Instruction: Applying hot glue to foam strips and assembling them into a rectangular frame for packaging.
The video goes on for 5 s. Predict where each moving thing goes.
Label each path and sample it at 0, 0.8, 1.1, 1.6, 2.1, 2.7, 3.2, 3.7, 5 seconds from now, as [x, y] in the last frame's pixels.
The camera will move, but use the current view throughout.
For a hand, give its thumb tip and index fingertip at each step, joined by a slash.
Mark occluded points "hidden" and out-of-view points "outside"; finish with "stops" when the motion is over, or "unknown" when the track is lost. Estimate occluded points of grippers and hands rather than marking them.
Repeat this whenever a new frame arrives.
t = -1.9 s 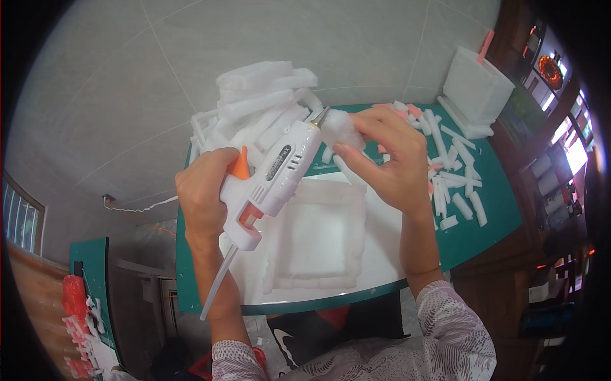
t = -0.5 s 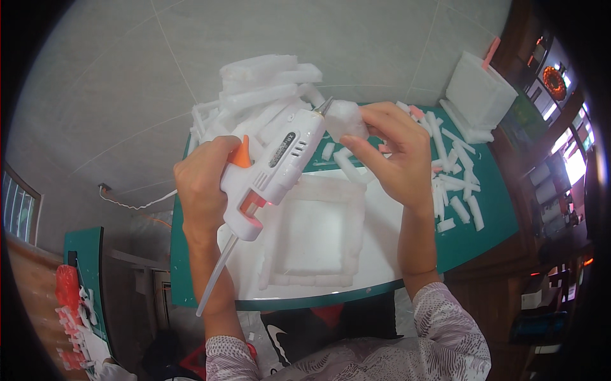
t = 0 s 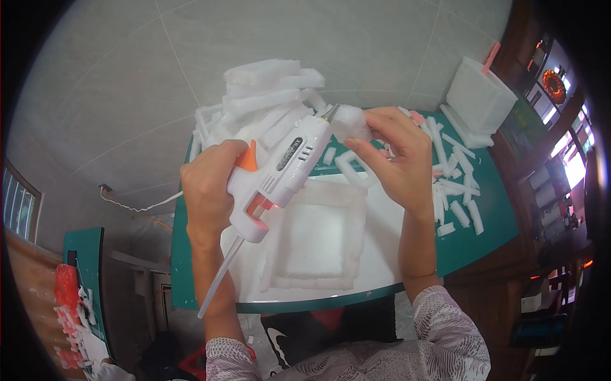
white hot glue gun with orange trigger: [280, 174] [278, 169] [276, 170] [277, 169] [284, 181] [282, 176] [290, 177] [294, 173] [279, 175]
short white foam piece: [348, 125] [346, 124] [346, 124] [351, 122] [378, 106] [378, 119] [368, 131] [362, 130] [363, 123]
left hand: [251, 167]/[245, 150] [252, 165]/[242, 149] [251, 166]/[241, 151] [252, 166]/[243, 149] [247, 165]/[249, 149] [248, 160]/[247, 144] [253, 161]/[254, 144] [258, 155]/[256, 142] [264, 171]/[259, 140]

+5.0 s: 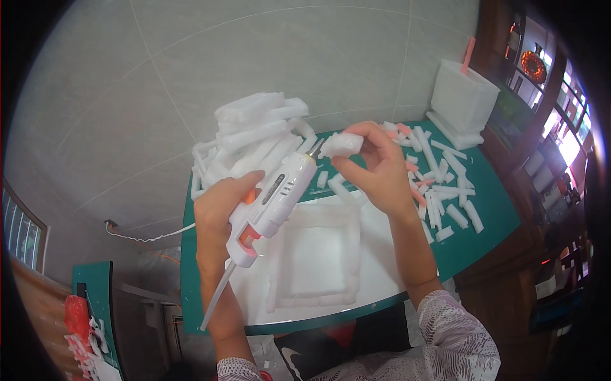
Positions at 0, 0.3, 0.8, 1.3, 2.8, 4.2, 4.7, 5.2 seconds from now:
white hot glue gun with orange trigger: [271, 203] [272, 203] [274, 204] [270, 202] [284, 209] [214, 219] [208, 264] [212, 259]
short white foam piece: [342, 146] [336, 147] [331, 149] [338, 141] [339, 137] [354, 132] [338, 198] [348, 253]
left hand: [257, 201]/[249, 173] [261, 209]/[256, 185] [256, 205]/[253, 194] [259, 202]/[253, 181] [266, 212]/[255, 193] [216, 219]/[210, 200] [209, 273]/[200, 260] [207, 274]/[196, 255]
right hand: [337, 162]/[342, 138] [337, 159]/[339, 140] [339, 160]/[339, 141] [334, 158]/[339, 138] [355, 131]/[336, 135] [372, 132]/[355, 130] [345, 215]/[329, 192] [356, 265]/[344, 246]

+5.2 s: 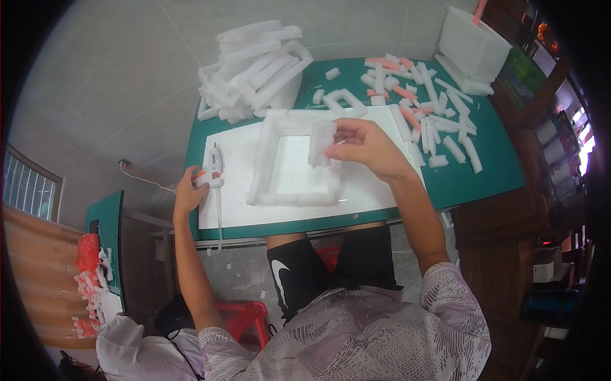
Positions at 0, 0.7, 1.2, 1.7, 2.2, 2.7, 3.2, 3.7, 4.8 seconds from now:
white hot glue gun with orange trigger: [212, 171] [193, 170] [205, 193] [223, 205] [228, 212] [233, 212] [237, 211] [247, 214] [249, 213]
short white foam piece: [322, 144] [338, 143] [320, 146] [311, 151] [320, 145] [330, 154] [330, 157] [317, 164] [311, 170]
left hand: [206, 186]/[198, 169] [193, 186]/[186, 172] [220, 213]/[221, 185] [235, 225]/[240, 201] [240, 229]/[241, 208] [244, 228]/[245, 208] [249, 226]/[248, 208] [255, 226]/[255, 204] [255, 225]/[254, 210]
right hand: [328, 154]/[320, 138] [343, 152]/[335, 135] [328, 149]/[311, 140] [316, 156]/[303, 141] [322, 153]/[320, 133] [331, 165]/[337, 146] [331, 170]/[331, 152] [320, 166]/[308, 151] [315, 167]/[303, 163]

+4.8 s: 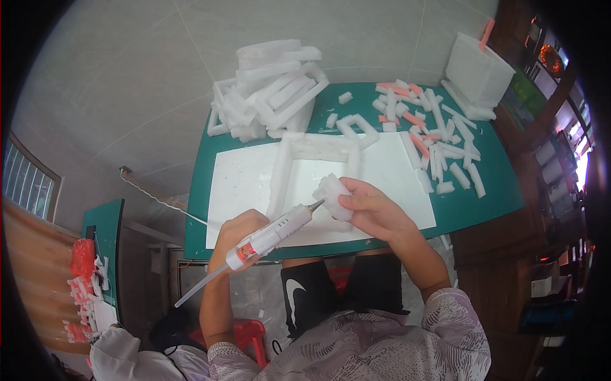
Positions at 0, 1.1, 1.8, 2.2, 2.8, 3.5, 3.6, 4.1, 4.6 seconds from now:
white hot glue gun with orange trigger: [267, 237] [209, 192] [221, 192] stops
short white foam piece: [333, 197] [356, 190] [354, 202] [348, 207] [339, 215] [342, 212] stops
left hand: [273, 250]/[271, 234] [208, 208]/[202, 194] [213, 208]/[210, 191] [226, 202]/[223, 191] [347, 224]/[336, 206] [342, 221]/[339, 210] [343, 220]/[340, 210] [343, 220]/[341, 212] [344, 220]/[341, 216]
right hand: [339, 195]/[324, 190] [359, 199]/[357, 184] [361, 210]/[354, 199] [358, 213]/[350, 203] [352, 220]/[344, 212] [358, 193]/[343, 190] stops

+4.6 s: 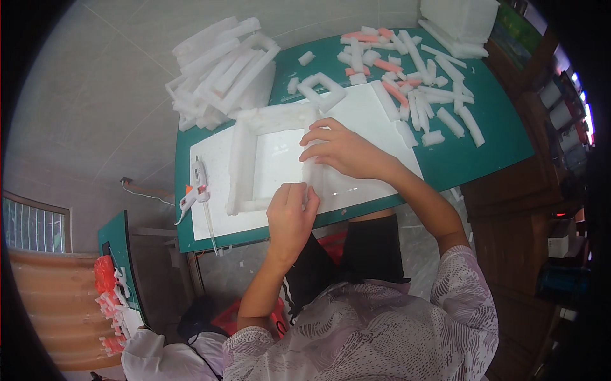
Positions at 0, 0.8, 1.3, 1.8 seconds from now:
short white foam piece: [311, 182] [310, 196] [305, 196] [306, 198]
left hand: [312, 192]/[306, 189] [304, 213]/[304, 186] [299, 209]/[296, 186] [310, 208]/[303, 191]
right hand: [321, 163]/[309, 160] [339, 201]/[315, 190] [317, 207]/[308, 196] [318, 203]/[308, 191]

